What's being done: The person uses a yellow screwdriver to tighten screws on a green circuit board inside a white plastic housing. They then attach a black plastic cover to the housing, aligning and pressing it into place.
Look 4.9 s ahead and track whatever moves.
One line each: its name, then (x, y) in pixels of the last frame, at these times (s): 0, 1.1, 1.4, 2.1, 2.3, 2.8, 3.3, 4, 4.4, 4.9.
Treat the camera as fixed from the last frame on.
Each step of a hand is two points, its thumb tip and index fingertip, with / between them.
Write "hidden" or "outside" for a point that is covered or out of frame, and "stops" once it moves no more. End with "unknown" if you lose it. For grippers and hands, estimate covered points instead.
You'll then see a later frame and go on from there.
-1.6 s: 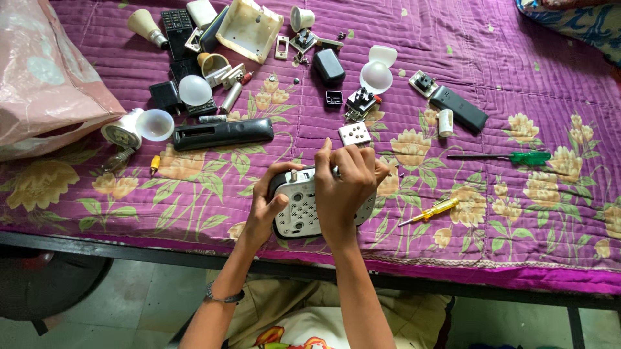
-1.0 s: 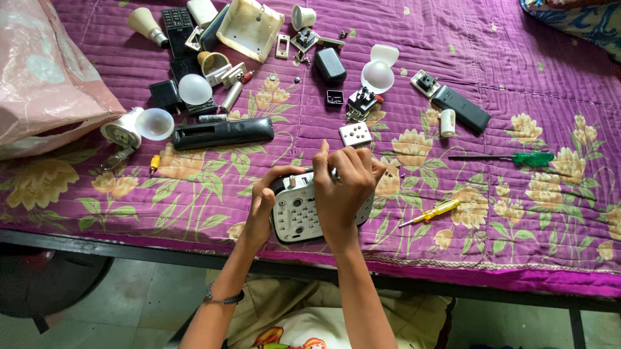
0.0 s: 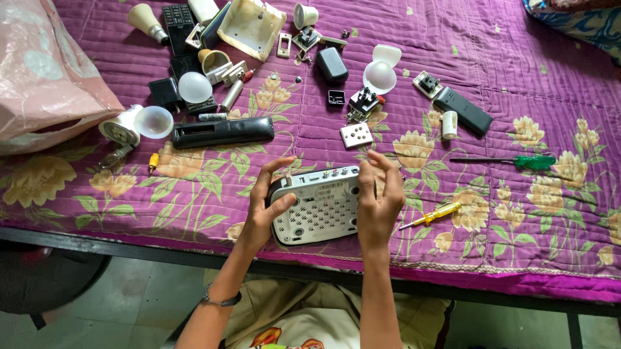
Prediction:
left hand: (292, 200)/(290, 161) (277, 190)/(293, 164) (259, 170)/(297, 174) (265, 166)/(296, 174) (266, 172)/(299, 176) (270, 172)/(302, 182) (251, 163)/(275, 166) (305, 244)/(299, 180) (300, 242)/(293, 179) (306, 244)/(289, 167)
right hand: (365, 167)/(365, 159) (379, 187)/(359, 167) (343, 177)/(354, 162) (356, 179)/(358, 168) (353, 180)/(353, 169) (350, 175)/(347, 168) (364, 163)/(358, 147) (372, 172)/(370, 153) (347, 186)/(361, 164) (346, 191)/(354, 165)

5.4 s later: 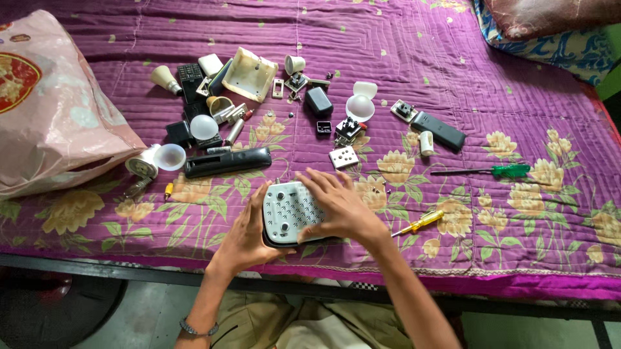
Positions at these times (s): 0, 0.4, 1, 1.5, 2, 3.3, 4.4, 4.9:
left hand: (293, 253)/(267, 181) (292, 251)/(263, 179) (294, 254)/(262, 183) (292, 255)/(259, 183) (293, 251)/(260, 178) (287, 245)/(276, 192) (284, 216)/(278, 184) (284, 216)/(278, 189)
right hand: (299, 244)/(299, 174) (307, 246)/(288, 180) (310, 245)/(285, 185) (309, 247)/(278, 186) (304, 244)/(266, 205) (310, 207)/(323, 160) (347, 207)/(338, 190) (343, 205)/(335, 196)

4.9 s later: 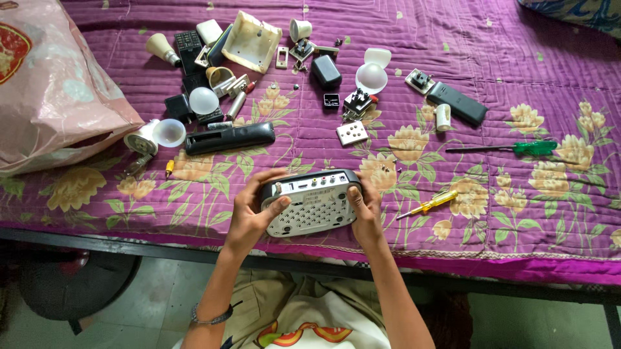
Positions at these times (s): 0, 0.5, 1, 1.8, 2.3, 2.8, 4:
white plastic housing with black cover: (310, 203) (311, 198) (296, 188) (293, 187) (297, 186) (300, 205) (300, 207)
left hand: (290, 202)/(284, 174) (290, 204)/(279, 175) (266, 181)/(256, 161) (273, 201)/(268, 179) (285, 210)/(268, 178) (275, 192)/(270, 192) (290, 199)/(273, 173)
right hand: (353, 191)/(344, 181) (352, 175)/(341, 190) (326, 192)/(329, 164) (329, 196)/(333, 162) (315, 210)/(335, 161) (326, 198)/(333, 179) (316, 186)/(327, 184)

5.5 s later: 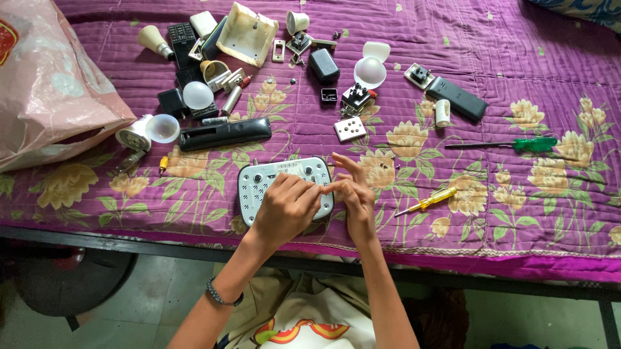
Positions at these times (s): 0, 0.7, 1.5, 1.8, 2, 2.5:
left hand: (319, 194)/(317, 188) (315, 206)/(314, 202) (316, 198)/(317, 196) (316, 196)/(317, 195) (315, 201)/(317, 198) (324, 235)/(331, 233)
right hand: (344, 187)/(323, 190) (334, 192)/(319, 202) (344, 190)/(322, 200) (345, 193)/(322, 201) (346, 191)/(323, 200) (360, 183)/(341, 181)

